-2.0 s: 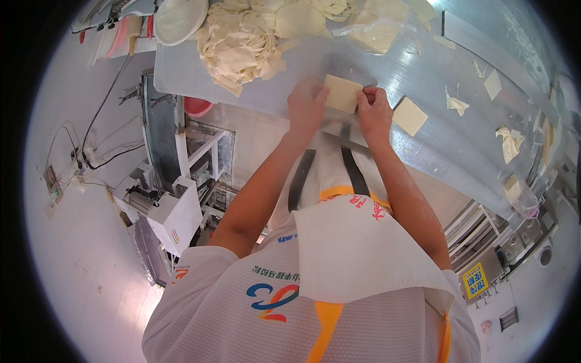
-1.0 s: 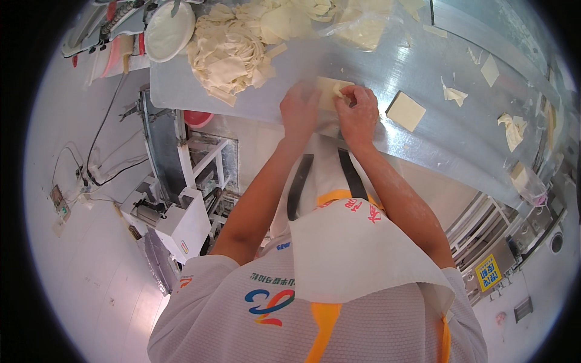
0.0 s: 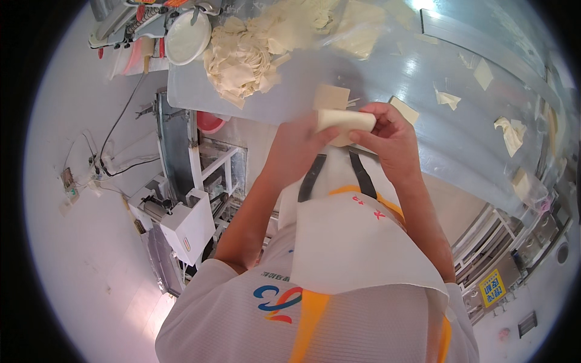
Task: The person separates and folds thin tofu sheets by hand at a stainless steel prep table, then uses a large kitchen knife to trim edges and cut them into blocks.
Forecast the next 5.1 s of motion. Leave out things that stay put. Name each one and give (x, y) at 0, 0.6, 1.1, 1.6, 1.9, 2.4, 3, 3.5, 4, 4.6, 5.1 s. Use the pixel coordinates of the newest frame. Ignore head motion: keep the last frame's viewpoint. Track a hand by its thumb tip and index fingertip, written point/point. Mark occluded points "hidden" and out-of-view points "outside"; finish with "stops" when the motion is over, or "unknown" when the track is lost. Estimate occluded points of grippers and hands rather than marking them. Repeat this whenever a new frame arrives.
thin stack of square tofu sheets: (345, 123) (375, 154) (397, 118) (396, 116) hidden hidden hidden hidden hidden hidden hidden
thin stack of square tofu sheets: (332, 98) (332, 98) (332, 98) (332, 98) (332, 98) (333, 100) (366, 106) (407, 124) (405, 132) (408, 141) (411, 150)
left hand: (332, 134)/(337, 120) (356, 156)/(362, 136) (391, 119)/(386, 109) (388, 116)/(382, 106) (335, 111)/(326, 101) (329, 101)/(314, 96) (359, 127)/(363, 120) (368, 143)/(377, 113) (396, 106)/(413, 86) (403, 129)/(410, 105) (398, 147)/(407, 112)
right hand: (354, 134)/(361, 112) (383, 163)/(389, 149) (405, 123)/(407, 121) (404, 121)/(409, 121) (392, 114)/(395, 113) (353, 101)/(355, 97) (387, 103)/(356, 111) (412, 117)/(393, 80) (409, 117)/(406, 77) (413, 127)/(421, 106) (419, 158)/(429, 156)

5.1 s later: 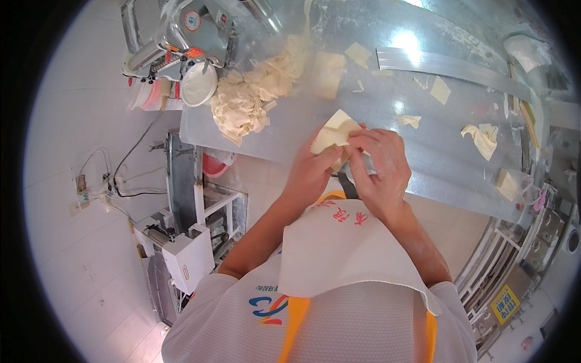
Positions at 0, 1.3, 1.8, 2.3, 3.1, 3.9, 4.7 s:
thin stack of square tofu sheets: (336, 136) (330, 150) (331, 144) (331, 153) (336, 156) (333, 150) (331, 153)
left hand: (340, 146)/(347, 122) (337, 151)/(345, 118) (338, 146)/(348, 115) (343, 158)/(353, 124) (346, 163)/(352, 128) (341, 156)/(345, 114) (346, 159)/(347, 116)
right hand: (354, 148)/(356, 142) (355, 135)/(360, 128) (337, 166)/(336, 162) (362, 142)/(367, 133) (367, 142)/(371, 138) (347, 170)/(348, 166) (358, 152)/(367, 145)

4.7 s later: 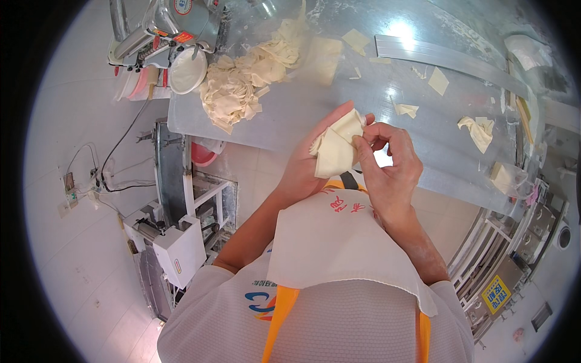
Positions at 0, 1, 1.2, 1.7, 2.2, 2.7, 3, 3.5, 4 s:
thin stack of square tofu sheets: (337, 144) (331, 150) (331, 146) (321, 153) (327, 156) (296, 155) (297, 159) (320, 153) (352, 150)
single square tofu sheet: hidden (400, 112) (390, 72) (369, 66) stops
left hand: (349, 150)/(350, 104) (328, 156)/(345, 111) (333, 157)/(341, 110) (308, 155)/(318, 128) (317, 152)/(324, 132) (296, 151)/(293, 149) (296, 153)/(296, 154) (318, 148)/(317, 143) (345, 147)/(344, 142)
right hand: (360, 142)/(371, 136) (414, 110)/(430, 102) (425, 105)/(428, 94) (335, 143)/(325, 140) (342, 154)/(343, 147) (388, 140)/(389, 138) (370, 128)/(370, 129) (373, 131)/(379, 132) (364, 142)/(358, 140)

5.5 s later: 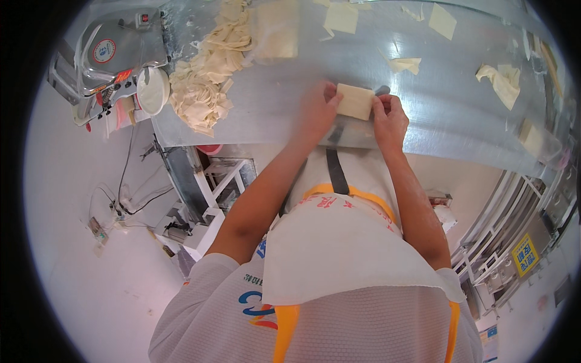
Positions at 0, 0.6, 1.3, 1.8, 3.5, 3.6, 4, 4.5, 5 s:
thick stack of square tofu sheets: (355, 103) (355, 103) (355, 103) (355, 103) (351, 106) (352, 107) (373, 115) (348, 149) (340, 167)
clear plastic bag of tofu sheets: (275, 30) (277, 29) (270, 72) (270, 99) (274, 93) stops
left hand: (340, 96)/(333, 91) (278, 43)/(265, 40) (260, 82)/(267, 75) (252, 115)/(248, 109) (337, 160)/(341, 160) (340, 158)/(345, 159) (368, 158)/(370, 152) (346, 155)/(343, 144) (336, 173)/(328, 162)
right hand: (375, 99)/(379, 100) (373, 83)/(374, 78) (282, 71)/(266, 67) (291, 104)/(311, 104) (351, 96)/(337, 98) (351, 96)/(338, 98) (377, 106)/(372, 95) (356, 138)/(356, 128) (348, 130)/(327, 144)

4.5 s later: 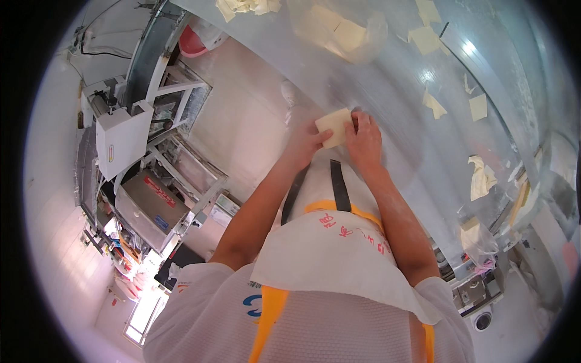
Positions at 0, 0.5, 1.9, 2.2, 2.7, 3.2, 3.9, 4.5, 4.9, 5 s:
thick stack of square tofu sheets: (334, 128) (342, 129) (336, 45) (340, 47) (337, 47) (339, 36) (347, 36) stops
clear plastic bag of tofu sheets: (338, 30) (338, 30) (312, 24) (314, 24) (315, 23) (317, 22) (328, 25) (323, 22) (327, 23) (328, 25)
left hand: (332, 131)/(331, 121) (342, 130)/(336, 116) outside outside outside outside outside outside outside outside
right hand: (350, 124)/(354, 117) (374, 106)/(344, 103) (318, 26)/(329, 27) (321, 26)/(327, 26) (329, 26)/(330, 20) (326, 20)/(327, 13) (350, 58)/(348, 51) (358, 40)/(357, 35) (375, 62)/(385, 65) (374, 72)/(387, 79)

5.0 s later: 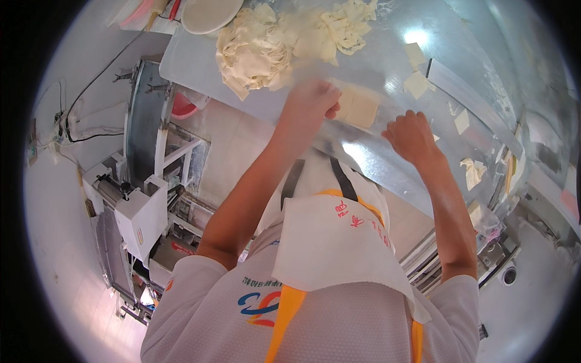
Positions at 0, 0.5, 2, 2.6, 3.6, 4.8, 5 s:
thick stack of square tofu sheets: (362, 110) (362, 110) (361, 108) (362, 108) (362, 106) (383, 124) (385, 123)
clear plastic bag of tofu sheets: (350, 105) (357, 108) (355, 101) (354, 101) (362, 102) (365, 122) (368, 120)
left hand: (339, 93)/(338, 98) (342, 103)/(340, 92) (348, 82)/(349, 72) (345, 82)/(347, 72) (352, 90)/(355, 82) (319, 126)/(321, 105) (311, 119)/(306, 87)
right hand: (387, 134)/(397, 137) (405, 145)/(411, 141) (366, 108)/(365, 97) (367, 108)/(367, 100) (371, 106)/(365, 94) (410, 150)/(417, 136) (403, 135)/(411, 116)

